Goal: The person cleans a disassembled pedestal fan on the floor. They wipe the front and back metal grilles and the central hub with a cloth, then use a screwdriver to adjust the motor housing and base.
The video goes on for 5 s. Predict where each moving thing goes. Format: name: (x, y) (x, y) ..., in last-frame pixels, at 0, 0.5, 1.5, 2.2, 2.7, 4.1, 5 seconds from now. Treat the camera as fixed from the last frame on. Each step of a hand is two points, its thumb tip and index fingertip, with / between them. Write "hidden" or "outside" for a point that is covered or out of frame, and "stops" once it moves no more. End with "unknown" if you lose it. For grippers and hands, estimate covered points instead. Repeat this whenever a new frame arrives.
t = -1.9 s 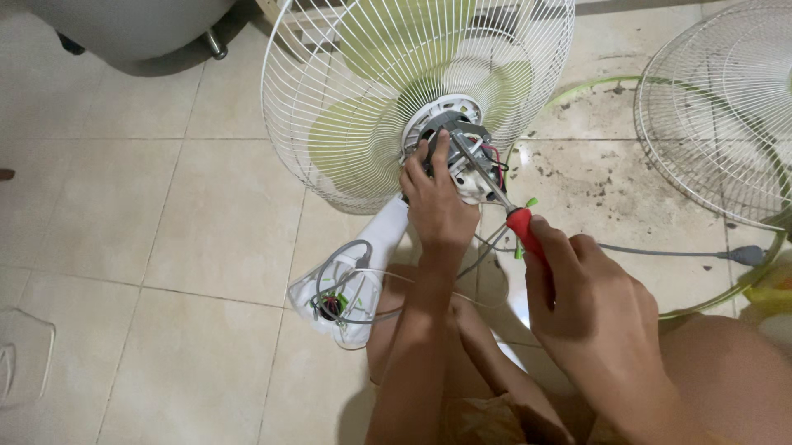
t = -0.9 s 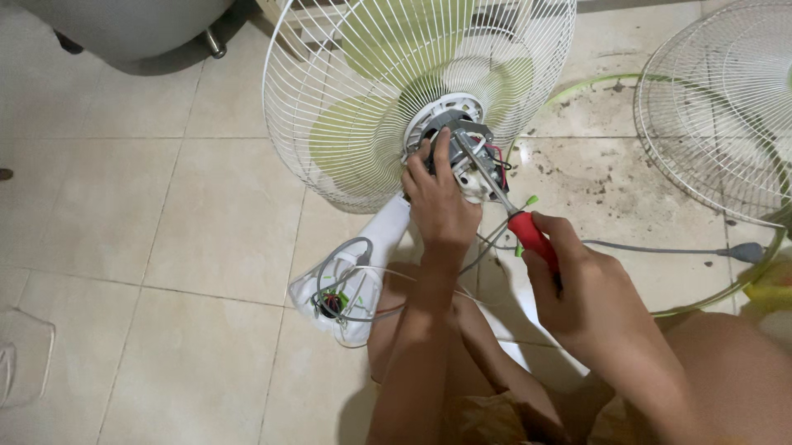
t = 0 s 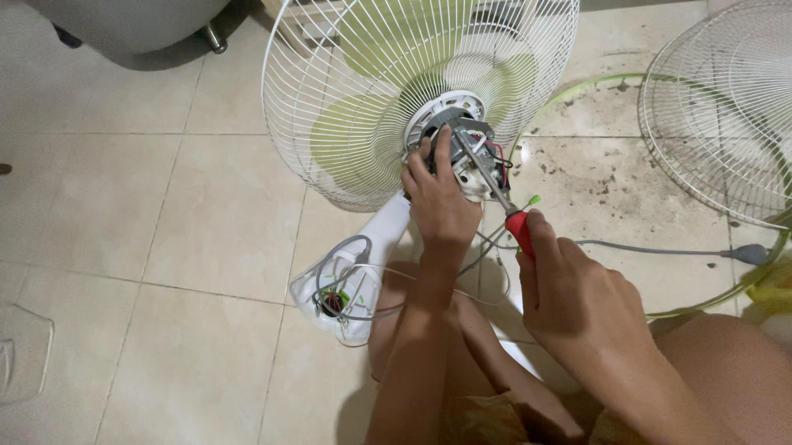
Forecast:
red-handled screwdriver: (512, 215) (510, 215) (511, 213) (590, 217) (566, 220) (520, 211) (522, 226)
white fan body with green blades: (438, 126) (437, 128) (437, 128) (448, 127) (455, 142) (441, 161) (434, 144)
left hand: (472, 194)/(443, 129) (470, 195)/(442, 127) (466, 198)/(441, 130) (471, 194)/(457, 133) (481, 192)/(480, 157) (452, 191)/(459, 175) (462, 186)/(459, 176)
right hand: (524, 259)/(533, 217) (518, 266)/(529, 212) (528, 264)/(536, 211) (599, 257)/(623, 219) (588, 251)/(594, 222) (533, 227)/(537, 210) (527, 249)/(539, 224)

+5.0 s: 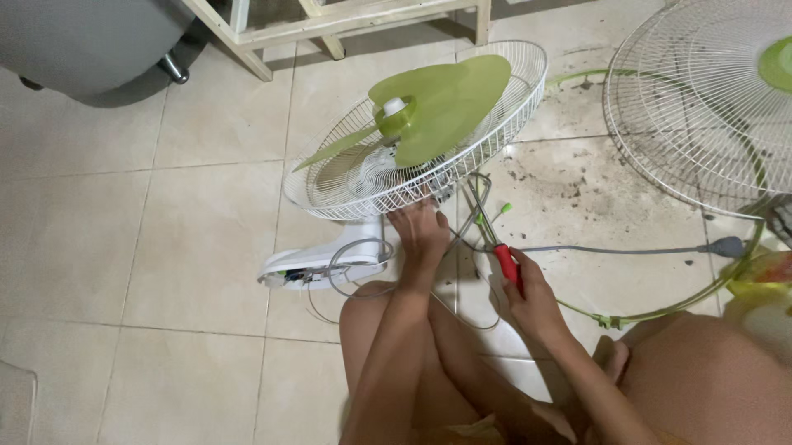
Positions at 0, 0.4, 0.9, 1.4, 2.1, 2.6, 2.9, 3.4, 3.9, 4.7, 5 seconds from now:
red-handled screwdriver: (500, 247) (509, 243) (518, 247) (517, 253) (506, 250) stops
white fan body with green blades: (402, 171) (389, 161) stops
white plastic motor cover: (767, 326) (767, 326) (767, 326) (767, 326) (767, 326) outside outside outside outside stops
left hand: (435, 212)/(431, 201) (476, 261)/(471, 237) (510, 307)/(506, 273) (528, 300)/(530, 272) (729, 317)/(764, 276) outside outside outside outside outside outside
right hand: (505, 278)/(515, 248) (509, 288)/(523, 259) (516, 302)/(531, 270) (546, 297)/(555, 273) (777, 330)/outside outside outside outside outside outside outside

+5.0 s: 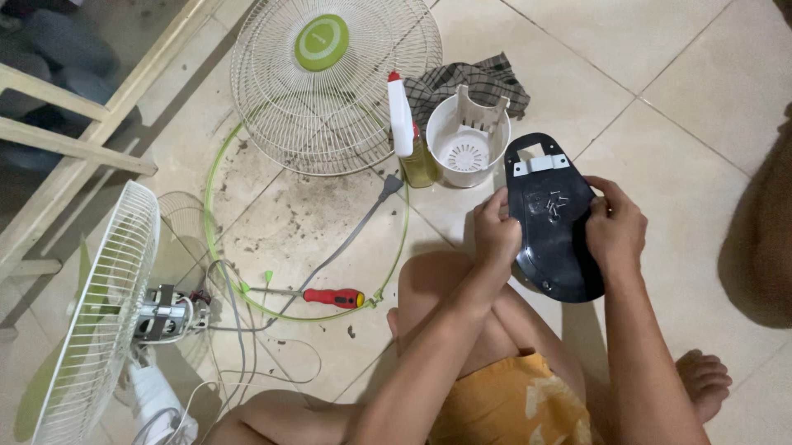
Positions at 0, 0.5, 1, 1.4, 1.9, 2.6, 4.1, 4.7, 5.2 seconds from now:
black oval base plate: (553, 220) (531, 246) (333, 336) (208, 444) outside (238, 428) outside stops
grey power cord: (254, 330) (254, 330) (254, 330) (254, 330) (254, 330) (254, 330) (254, 330) (217, 338) (211, 271)
left hand: (514, 215)/(511, 189) (475, 250)/(461, 208) (296, 343)/(268, 315) outside/(165, 434) outside (239, 442)/(218, 431) outside outside (131, 417)/(113, 409)
right hand: (602, 200)/(592, 180) (582, 220)/(565, 193) (357, 275)/(329, 257) (218, 378)/(190, 372) (219, 405)/(200, 405) (257, 396)/(234, 391) outside/(147, 444) (149, 387)/(152, 388) (166, 302)/(157, 306)

